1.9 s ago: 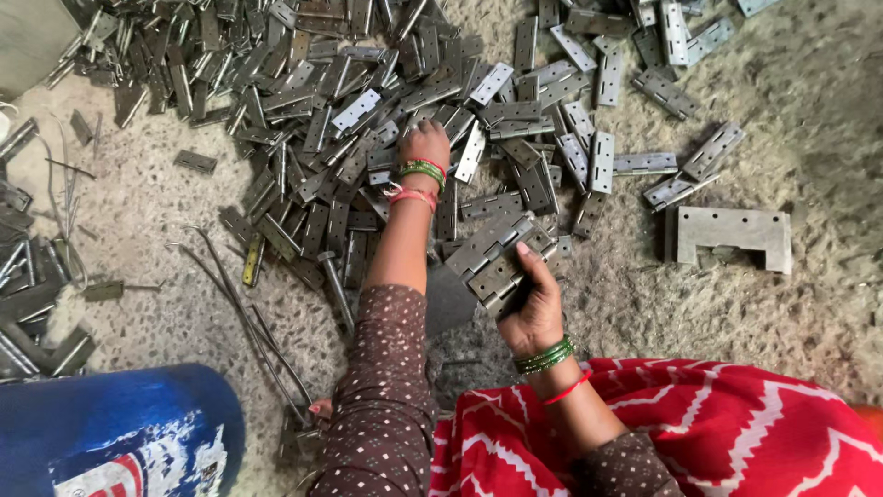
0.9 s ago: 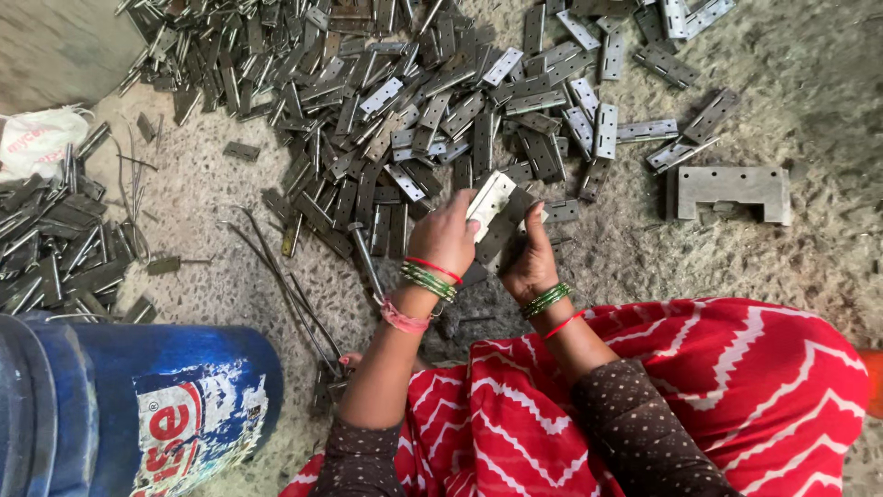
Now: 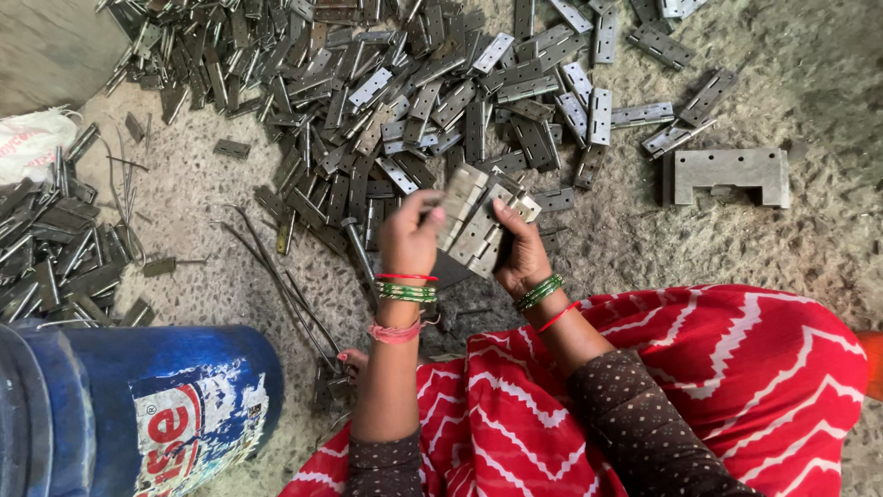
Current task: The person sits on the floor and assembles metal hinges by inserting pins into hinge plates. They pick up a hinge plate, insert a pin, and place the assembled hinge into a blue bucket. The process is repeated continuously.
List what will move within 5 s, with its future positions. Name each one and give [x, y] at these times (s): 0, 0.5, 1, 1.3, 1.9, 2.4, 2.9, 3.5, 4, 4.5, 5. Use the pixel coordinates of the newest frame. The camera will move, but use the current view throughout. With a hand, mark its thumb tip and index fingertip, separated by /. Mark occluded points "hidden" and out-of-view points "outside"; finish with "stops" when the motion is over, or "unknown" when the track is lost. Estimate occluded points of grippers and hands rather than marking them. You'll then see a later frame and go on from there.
stack of metal hinges: [486, 221] [496, 222] [496, 219] [487, 226] [519, 217] [516, 213] [506, 218] [525, 216] [523, 220] [521, 222] [509, 233]
left hand: [440, 207]/[437, 192] [487, 237]/[482, 205] [486, 235]/[474, 207] [446, 224]/[446, 198] [414, 152]/[414, 130] [415, 163]/[416, 152] [434, 171]/[424, 142] [433, 110]/[427, 104] [423, 255]/[425, 220] [440, 248]/[426, 236] [436, 141]/[428, 123]
right hand: [502, 202]/[490, 200] [510, 201]/[495, 199] [505, 203]/[494, 198] [499, 204]/[492, 195] [521, 197]/[514, 194] [521, 195]/[512, 195] [540, 201]/[515, 192] [539, 195]/[528, 194] [536, 197]/[525, 191] [541, 197]/[526, 188] [531, 199]/[508, 204]

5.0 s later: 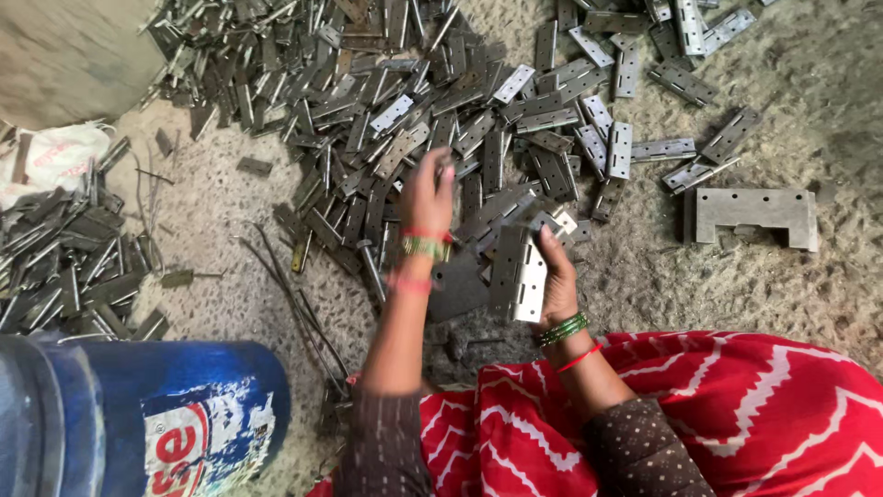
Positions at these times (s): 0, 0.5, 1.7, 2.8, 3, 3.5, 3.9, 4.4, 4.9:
stack of metal hinges: [527, 265] [555, 254] [552, 272] [548, 269] [553, 269] [551, 266] [550, 264] [551, 267] [540, 271]
left hand: [457, 169]/[450, 151] [480, 147]/[477, 142] [459, 299]/[456, 284] [430, 283]/[436, 256] [447, 299]/[448, 267] [450, 280]/[429, 261] [453, 263]/[443, 263] [528, 294]/[497, 266] [530, 304]/[501, 280]
right hand: [550, 232]/[526, 235] [591, 219]/[566, 221] [580, 236]/[564, 234] [580, 233]/[558, 229] [580, 236]/[560, 231] [581, 232]/[555, 231] [586, 233]/[551, 229] [610, 240]/[554, 231] [612, 246]/[563, 231]

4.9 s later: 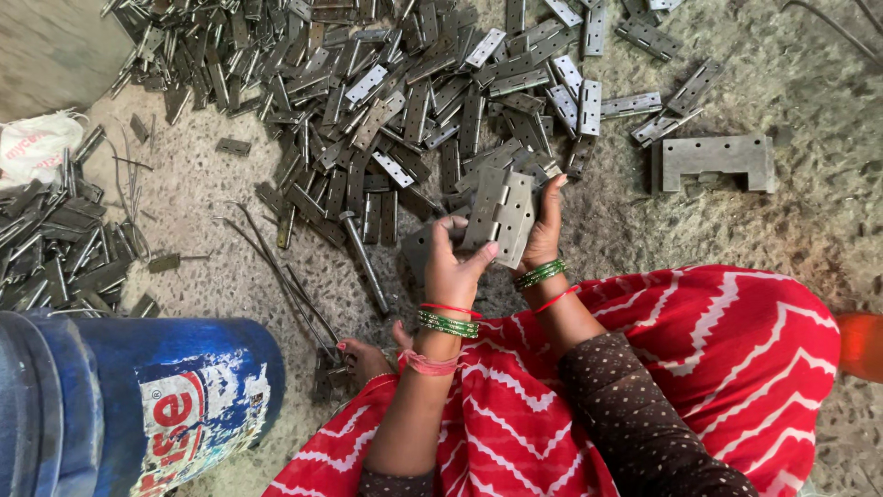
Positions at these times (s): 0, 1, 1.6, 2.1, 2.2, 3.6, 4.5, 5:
stack of metal hinges: [504, 211] [475, 219] [434, 216] [434, 227] [435, 225] [446, 220] stops
long steel bolt: [364, 262] [364, 262] [364, 262] [364, 262] [364, 262] [400, 214] [415, 200] [427, 212]
left hand: [496, 242]/[468, 223] [454, 244]/[438, 202] [442, 254]/[395, 209] [438, 250]/[402, 221] [437, 251]/[403, 220] [414, 255]/[397, 223] [427, 266]/[411, 233] [432, 265]/[421, 233]
right hand: [567, 182]/[524, 175] [481, 209]/[471, 194] [427, 238]/[444, 190] [428, 260]/[434, 207] [428, 258]/[435, 206] [437, 249]/[443, 207] [445, 247]/[456, 207] [442, 250]/[447, 212]

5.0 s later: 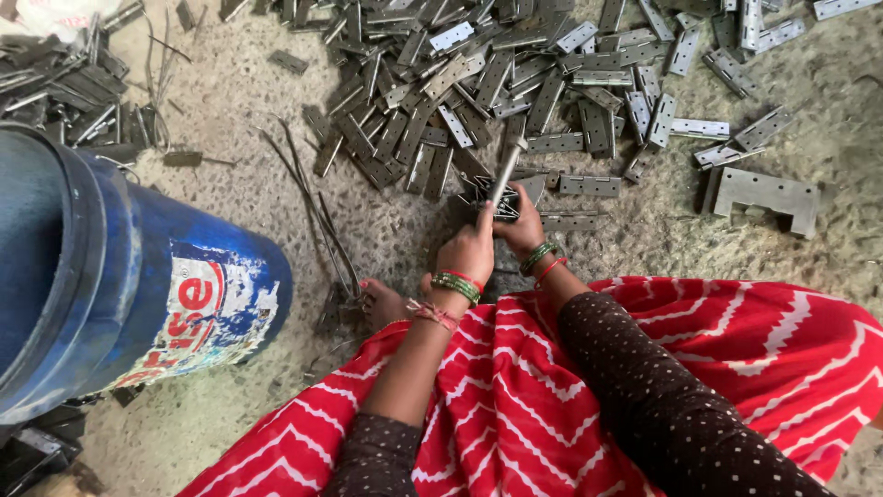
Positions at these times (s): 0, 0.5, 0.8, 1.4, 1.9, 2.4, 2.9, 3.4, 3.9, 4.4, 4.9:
stack of metal hinges: [497, 200] [498, 198] [496, 197] [499, 199] [504, 202] [498, 198] [496, 199] [489, 203] [488, 219] [481, 227] [44, 193]
long steel bolt: [504, 175] [484, 173] [485, 142] [499, 164] [502, 174] [462, 170] [457, 166] [418, 180] [431, 212] stops
left hand: [488, 230]/[486, 197] [472, 231]/[468, 199] [468, 220]/[461, 193] [478, 227]/[475, 199] [484, 226]/[482, 205] [450, 219]/[444, 197] [447, 213]/[441, 197] [433, 224]/[418, 191] [477, 215]/[458, 192] [454, 237]/[467, 201] [33, 264]/[47, 186]
right hand: [484, 223]/[499, 188] [483, 224]/[501, 187] [482, 222]/[501, 184] [486, 223]/[502, 187] [485, 223]/[504, 186] [484, 222]/[503, 185] [482, 221]/[500, 184] [486, 228]/[506, 191] [494, 219]/[494, 208] [462, 217]/[479, 193] outside

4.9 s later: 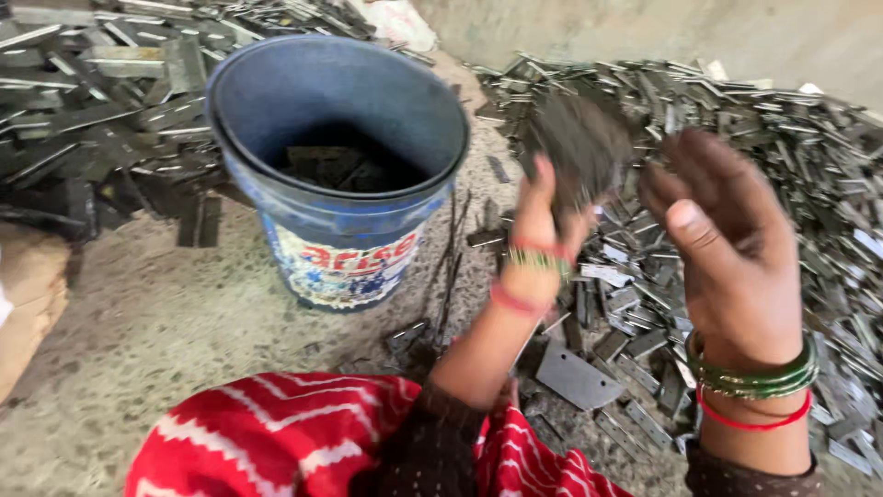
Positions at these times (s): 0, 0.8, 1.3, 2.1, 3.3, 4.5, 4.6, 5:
small stack of metal hinges: hidden hidden hidden hidden [698, 404] [698, 405] [698, 404] [680, 398]
left hand: [532, 168]/[559, 143] [568, 241]/[588, 251] [597, 298]/[592, 291] [621, 315]/[635, 301] [692, 409]/[689, 395] [680, 400]/[680, 400] [677, 397]/[677, 397] [656, 377]/[656, 380]
right hand: [678, 219]/[698, 150] [844, 423]/[842, 407] [789, 451]/[781, 445] [785, 425]/[781, 426] [718, 407]/[704, 401] [720, 407]/[716, 400] stops

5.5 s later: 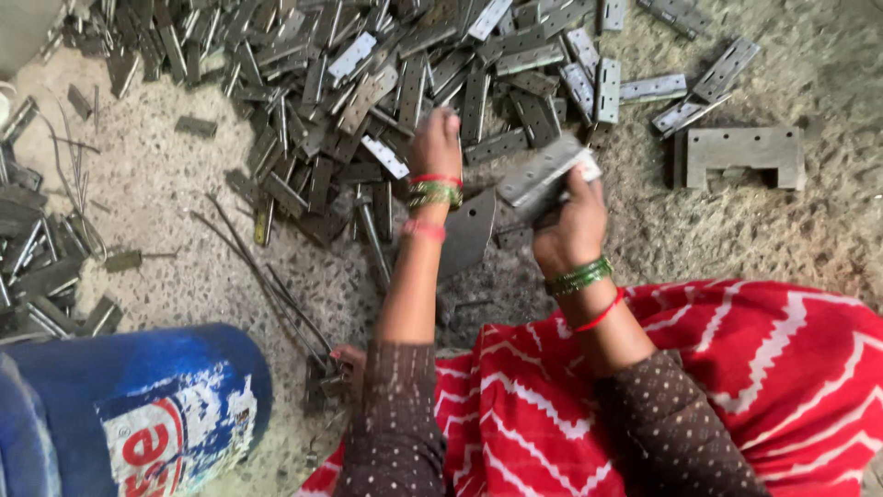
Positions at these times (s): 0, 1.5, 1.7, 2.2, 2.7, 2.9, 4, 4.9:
small stack of metal hinges: [546, 177] [476, 223] [474, 228] [458, 240] [450, 230] [485, 227] [505, 236] [490, 234]
left hand: [457, 118]/[451, 113] [456, 246]/[451, 217] [458, 246]/[451, 225] [426, 243]/[426, 224] [413, 228]/[410, 210] [375, 180]/[361, 170] [433, 235]/[431, 230] [477, 261]/[458, 235]
right hand: [579, 163]/[572, 146] [466, 220]/[479, 213] [461, 228]/[470, 214] [458, 235]/[466, 212] [489, 206]/[454, 206] [484, 205]/[479, 196] [501, 212]/[499, 206] [477, 222]/[481, 211]

